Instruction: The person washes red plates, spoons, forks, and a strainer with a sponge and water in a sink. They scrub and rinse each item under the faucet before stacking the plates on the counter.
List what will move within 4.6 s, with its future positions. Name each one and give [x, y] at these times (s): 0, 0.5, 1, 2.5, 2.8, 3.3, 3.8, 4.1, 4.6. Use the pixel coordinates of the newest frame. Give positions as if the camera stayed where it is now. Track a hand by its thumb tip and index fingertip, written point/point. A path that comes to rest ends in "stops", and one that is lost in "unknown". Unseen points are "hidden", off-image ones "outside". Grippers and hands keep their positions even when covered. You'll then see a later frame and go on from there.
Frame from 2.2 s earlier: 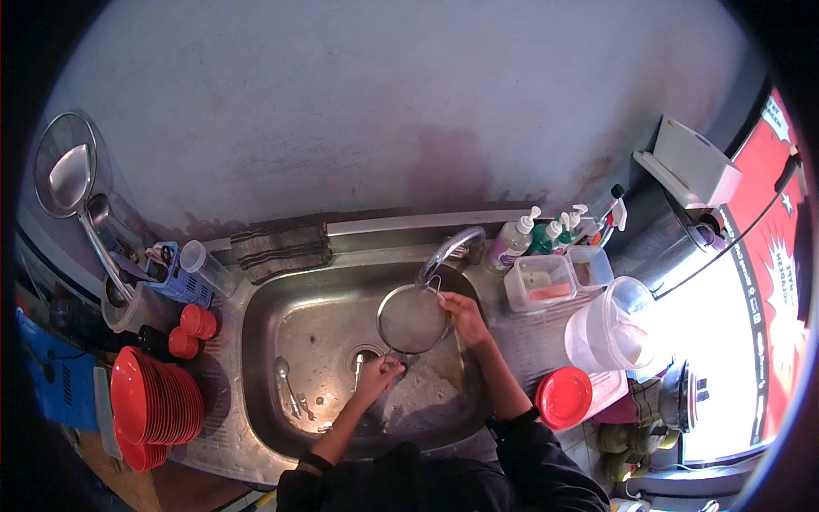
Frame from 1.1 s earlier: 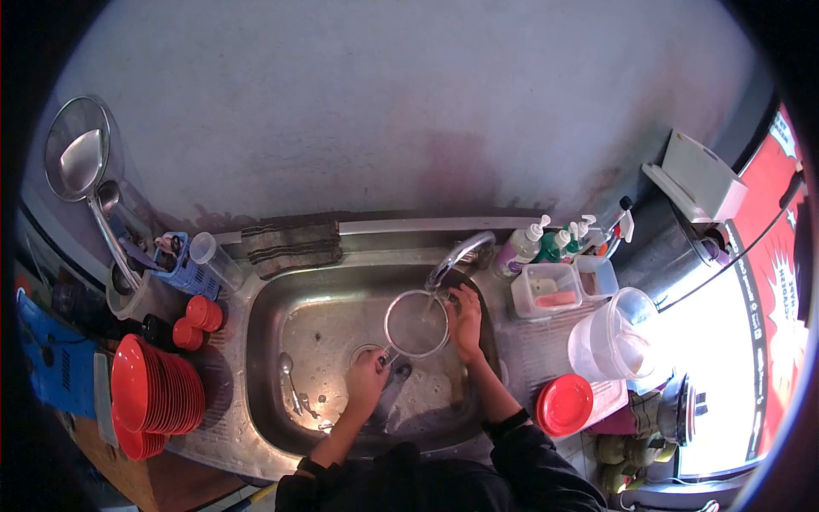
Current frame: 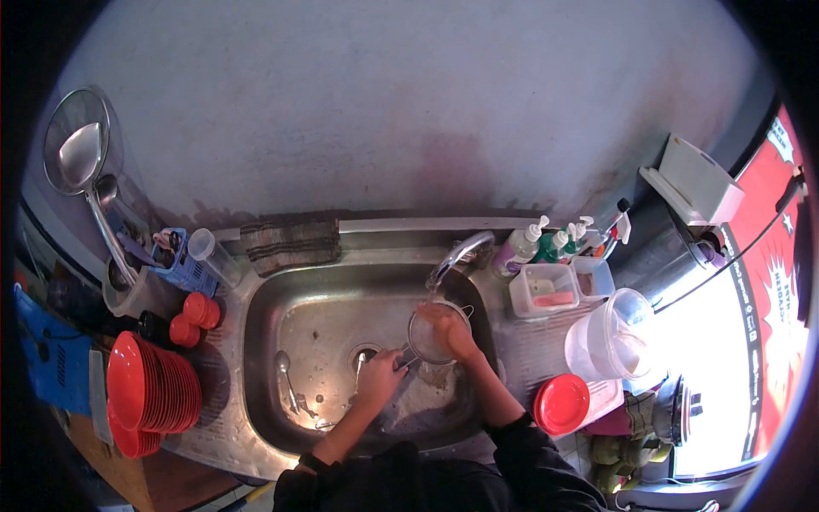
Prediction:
small round mesh strainer: [435, 333] [437, 333] [430, 308] [385, 372] [279, 319] [58, 280] [100, 290] [117, 289] [117, 289]
left hand: [405, 371]/[401, 356] [405, 372]/[403, 354] [398, 355]/[394, 339] [374, 383]/[372, 364] [245, 351]/[246, 348] [36, 302]/[40, 295] [73, 283]/[71, 280] [90, 271]/[83, 259] [170, 330]/[163, 294]
right hand: [437, 325]/[422, 310] [440, 330]/[430, 307] [427, 344]/[407, 322] [380, 370]/[381, 364] [379, 350]/[378, 341] [389, 339]/[388, 339] [400, 340]/[404, 340] [418, 340]/[422, 339] [552, 303]/[550, 297]

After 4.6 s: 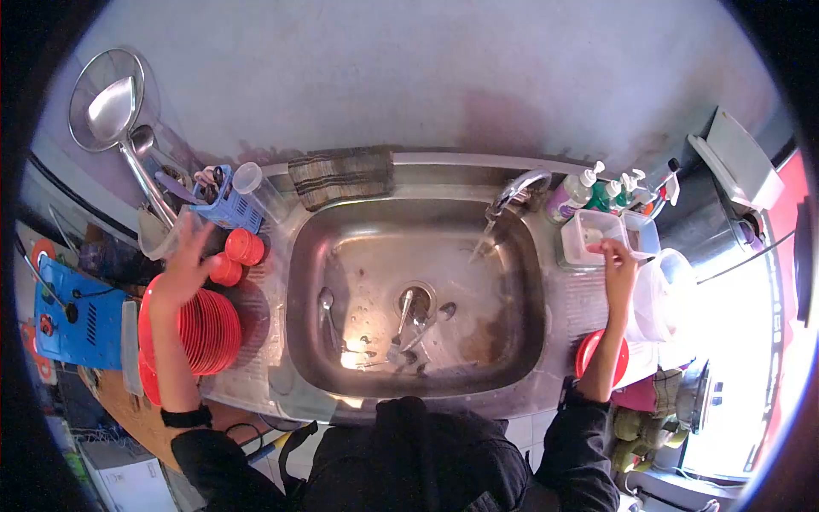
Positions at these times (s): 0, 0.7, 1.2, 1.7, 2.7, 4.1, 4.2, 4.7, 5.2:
pink sponge: [599, 248] [597, 251] [603, 227] [434, 301] [452, 304] [449, 317] [462, 306] stops
metal spoon: [329, 315] [325, 311] [353, 296] [421, 323] [436, 329] [437, 337] [442, 333] [446, 322] [456, 328]
left hand: [212, 261]/[206, 224] [341, 325]/[328, 321] [352, 309]/[346, 308] [426, 324]/[426, 320] [426, 332]/[424, 332] [432, 339]/[431, 339] [432, 341]/[431, 340] [434, 335]/[439, 340] [445, 334]/[450, 343]
right hand: [607, 246]/[605, 241] [587, 249]/[589, 242] [602, 235]/[607, 223] [437, 321]/[441, 293] [443, 325]/[443, 305] [453, 332]/[445, 320] [462, 323]/[454, 312] [464, 302]/[449, 296] [453, 317]/[453, 304]

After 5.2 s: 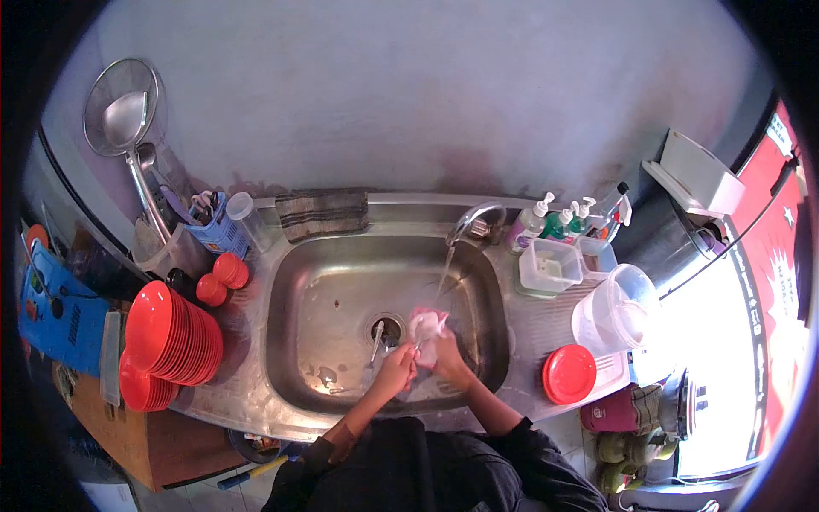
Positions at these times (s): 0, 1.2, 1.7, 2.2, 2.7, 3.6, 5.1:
pink sponge: [427, 333] [552, 269] [514, 270] [431, 325] [433, 338] [473, 313] [433, 346]
metal spoon: [421, 337] [441, 303] stops
metal spoon: hidden [408, 341] [418, 335] [417, 333] [432, 333] [430, 328] [426, 313]
metal spoon: [376, 340] [376, 340] [376, 340] [376, 340] [376, 340] [376, 340] [394, 335]
left hand: [413, 350]/[418, 359] [401, 346]/[398, 341] [411, 350]/[407, 350] [413, 351]/[411, 349] [429, 350]/[428, 353] [428, 347]/[429, 341] [389, 345]/[387, 348]
right hand: [420, 338]/[420, 327] [543, 271]/[548, 263] [514, 283]/[513, 264] [430, 341]/[432, 328] [429, 345]/[424, 333] [477, 316]/[481, 306] [427, 340]/[428, 335]

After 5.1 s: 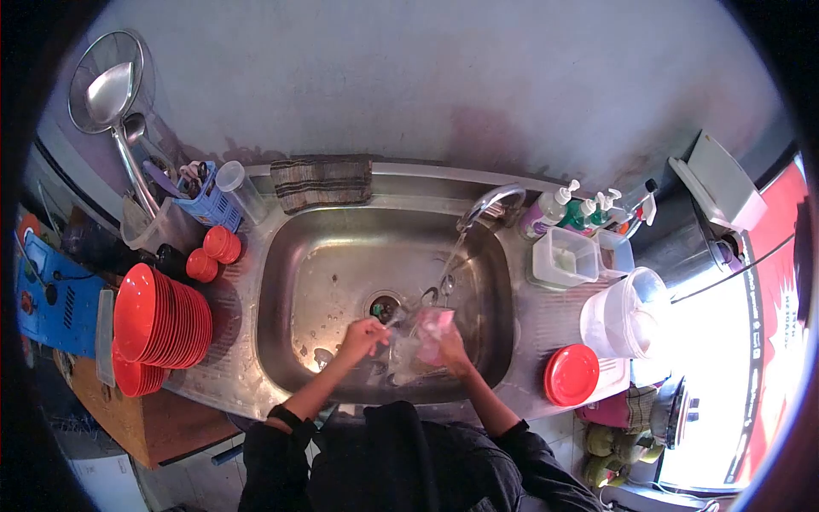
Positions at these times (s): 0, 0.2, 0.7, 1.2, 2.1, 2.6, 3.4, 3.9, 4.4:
pink sponge: [434, 333] [432, 325] [443, 319] [460, 296] [401, 338] [412, 328] [454, 324] [448, 325] [451, 331]
metal spoon: [393, 321] [416, 321] [428, 326] [421, 314] [423, 307] hidden hidden hidden hidden
metal spoon: hidden hidden hidden hidden [390, 328] [398, 331] [416, 297] stops
metal spoon: hidden hidden hidden hidden hidden hidden hidden [369, 364] [387, 337]
left hand: [387, 331]/[384, 334] [412, 338]/[407, 343] [425, 347]/[419, 355] [409, 340]/[400, 330] [391, 339]/[386, 337] [401, 339]/[398, 343] [408, 336]/[403, 335] [362, 364]/[361, 365] [382, 350]/[381, 344]
right hand: [428, 326]/[429, 320] [430, 322]/[430, 313] [443, 316]/[442, 307] [457, 297]/[466, 287] [393, 346]/[404, 323] [420, 326]/[415, 315] [456, 320]/[456, 322] [453, 316]/[449, 314] [450, 321]/[447, 318]

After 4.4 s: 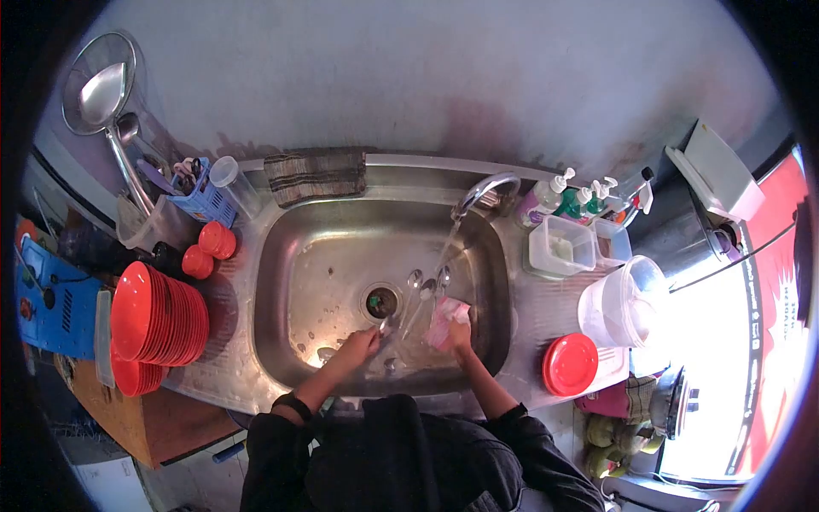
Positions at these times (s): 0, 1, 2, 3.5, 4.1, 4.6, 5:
pink sponge: [448, 321] [454, 312] [456, 327] [463, 314] [468, 319] [458, 324] [455, 328]
metal spoon: [384, 329] [406, 302] hidden hidden hidden hidden hidden
metal spoon: hidden hidden [388, 356] [444, 335] [429, 316] hidden hidden
metal fork: hidden hidden hidden hidden hidden [378, 360] [406, 353]
left hand: [379, 342]/[378, 336] [395, 316]/[390, 314] [393, 358]/[389, 351] [436, 347]/[431, 354] [419, 331]/[416, 331] [371, 364]/[374, 360] [410, 339]/[405, 332]
right hand: [447, 311]/[444, 309] [440, 312]/[443, 297] [451, 326]/[452, 314] [459, 308]/[463, 297] [474, 316]/[472, 312] [485, 306]/[461, 301] [468, 317]/[455, 312]

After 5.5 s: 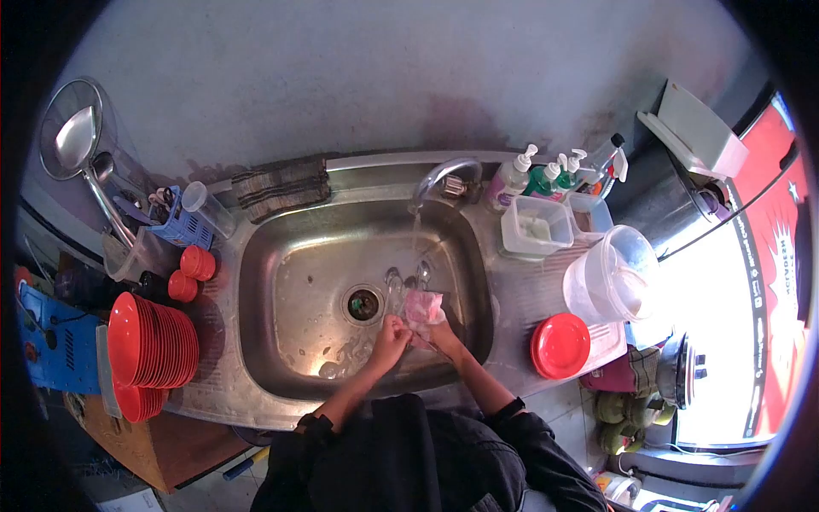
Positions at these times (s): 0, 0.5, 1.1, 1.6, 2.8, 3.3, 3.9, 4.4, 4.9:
pink sponge: [422, 311] [420, 314] [462, 254] [550, 218] [541, 229] stops
metal fork: [411, 328] [407, 340] [395, 310] [389, 304] hidden hidden hidden hidden hidden
bunch of metal cutlery: hidden hidden hidden hidden [405, 298] [409, 287] [411, 270] [413, 273] [412, 257]
left hand: [407, 333]/[401, 324] [410, 333]/[410, 336] [391, 334]/[396, 332] [385, 317]/[384, 303] [396, 301]/[392, 284] [407, 281]/[402, 273] [413, 247]/[409, 232] [409, 215]/[414, 213] [400, 228]/[416, 238]
right hand: [410, 322]/[412, 309] [414, 323]/[413, 311] [464, 262]/[467, 238] [550, 221]/[559, 203] [397, 299]/[413, 294] [406, 273]/[403, 273] [409, 250]/[401, 255] [399, 249]/[395, 253] [410, 238]/[416, 229]

